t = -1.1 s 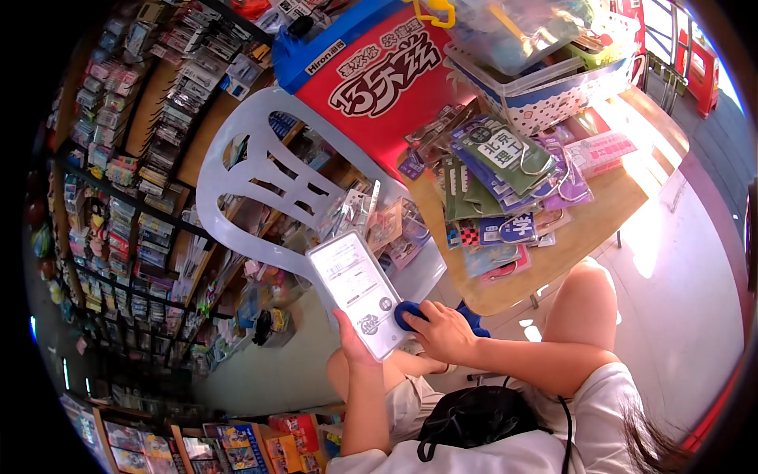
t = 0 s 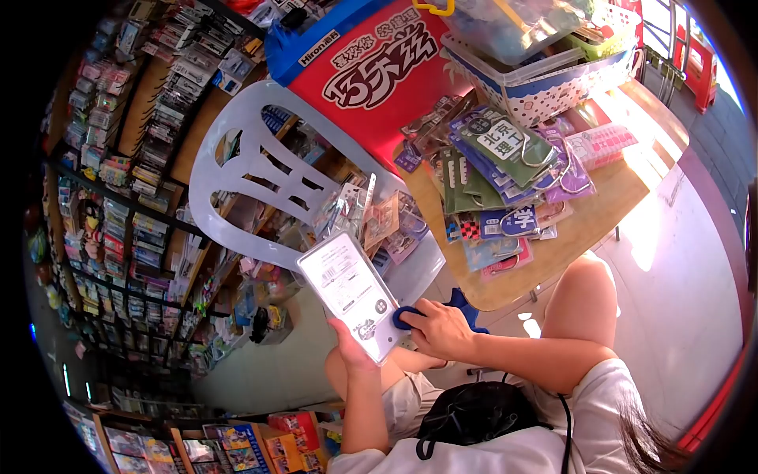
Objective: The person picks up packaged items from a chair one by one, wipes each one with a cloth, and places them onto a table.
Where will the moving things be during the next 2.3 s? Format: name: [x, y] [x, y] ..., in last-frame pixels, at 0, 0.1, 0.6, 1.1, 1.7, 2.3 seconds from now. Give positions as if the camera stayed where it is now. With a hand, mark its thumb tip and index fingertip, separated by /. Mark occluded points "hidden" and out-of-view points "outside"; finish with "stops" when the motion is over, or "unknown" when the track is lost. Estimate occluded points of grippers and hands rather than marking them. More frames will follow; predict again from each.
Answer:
white rectangular package: [352, 295] [365, 300] [401, 324] [409, 338] [416, 342] [411, 331]
blue cloth: [407, 316] [406, 307] [426, 319] [424, 319] [427, 320] [428, 326]
left hand: [326, 319]/[352, 284] [341, 322]/[367, 291] [384, 348]/[411, 309] [385, 357]/[413, 326] [389, 348]/[416, 330] [377, 339]/[407, 323]
right hand: [416, 328]/[405, 318] [418, 318]/[408, 307] [422, 300]/[417, 281] [413, 317]/[403, 294] [409, 322]/[402, 295] [410, 330]/[393, 313]

